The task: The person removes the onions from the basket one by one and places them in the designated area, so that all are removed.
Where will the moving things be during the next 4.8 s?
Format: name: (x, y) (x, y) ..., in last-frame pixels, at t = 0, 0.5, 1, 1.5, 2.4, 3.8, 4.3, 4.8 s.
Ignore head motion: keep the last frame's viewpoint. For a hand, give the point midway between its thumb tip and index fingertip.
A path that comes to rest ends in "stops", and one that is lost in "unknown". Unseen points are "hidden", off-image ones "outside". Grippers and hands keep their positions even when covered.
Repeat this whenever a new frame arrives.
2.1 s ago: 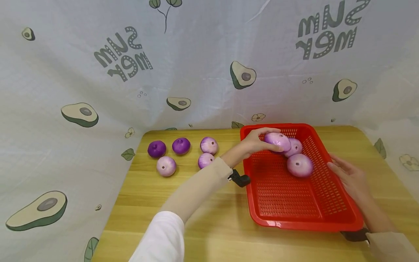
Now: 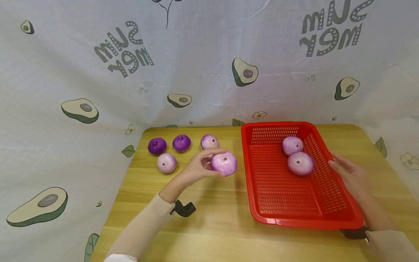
pale purple onion: (224, 164) (209, 169) (201, 172) (195, 175) stops
left hand: (233, 164) (217, 169) (209, 172) (203, 175) (201, 177) (229, 147) (260, 133) (283, 130)

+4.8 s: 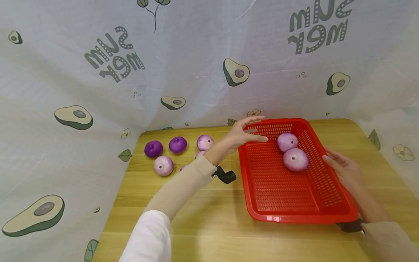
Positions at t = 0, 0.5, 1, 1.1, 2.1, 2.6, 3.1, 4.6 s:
left hand: (275, 128) (296, 138) (302, 147) (303, 148) (307, 157) (309, 158) (311, 159) (316, 153)

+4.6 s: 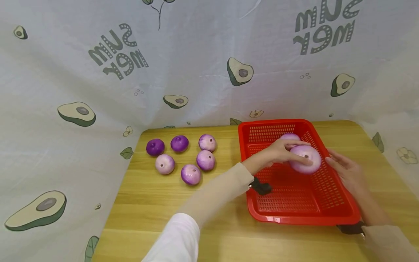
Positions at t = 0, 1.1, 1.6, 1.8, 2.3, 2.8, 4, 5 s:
pale purple onion: (305, 159) (274, 174) (247, 174) (237, 175) (208, 174) (181, 173) (166, 185) (166, 185)
left hand: (320, 155) (287, 169) (260, 169) (250, 170) (217, 168) (191, 168) (174, 180) (174, 182)

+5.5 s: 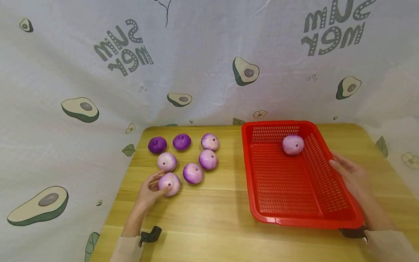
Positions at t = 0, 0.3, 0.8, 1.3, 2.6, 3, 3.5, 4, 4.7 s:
left hand: (174, 180) (173, 175) (183, 157) (204, 140) (269, 122) (291, 124) (299, 129) (302, 137) (304, 142)

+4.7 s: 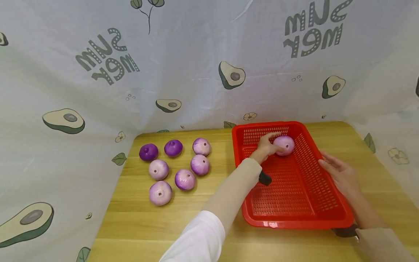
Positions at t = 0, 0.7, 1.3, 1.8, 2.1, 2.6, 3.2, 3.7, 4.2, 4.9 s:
pale purple onion: (283, 146) (285, 148) (286, 148) (288, 142) (292, 138) (284, 135) (266, 132) (240, 134) (207, 138) (160, 147)
left hand: (293, 142) (296, 146) (296, 146) (300, 138) (303, 134) (296, 131) (277, 128) (249, 129) (215, 133) (167, 144)

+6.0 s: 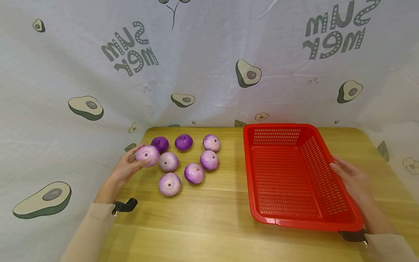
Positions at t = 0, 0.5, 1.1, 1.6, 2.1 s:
pale purple onion: (147, 156) (145, 165) (145, 169) stops
left hand: (153, 152) (152, 161) (150, 167) stops

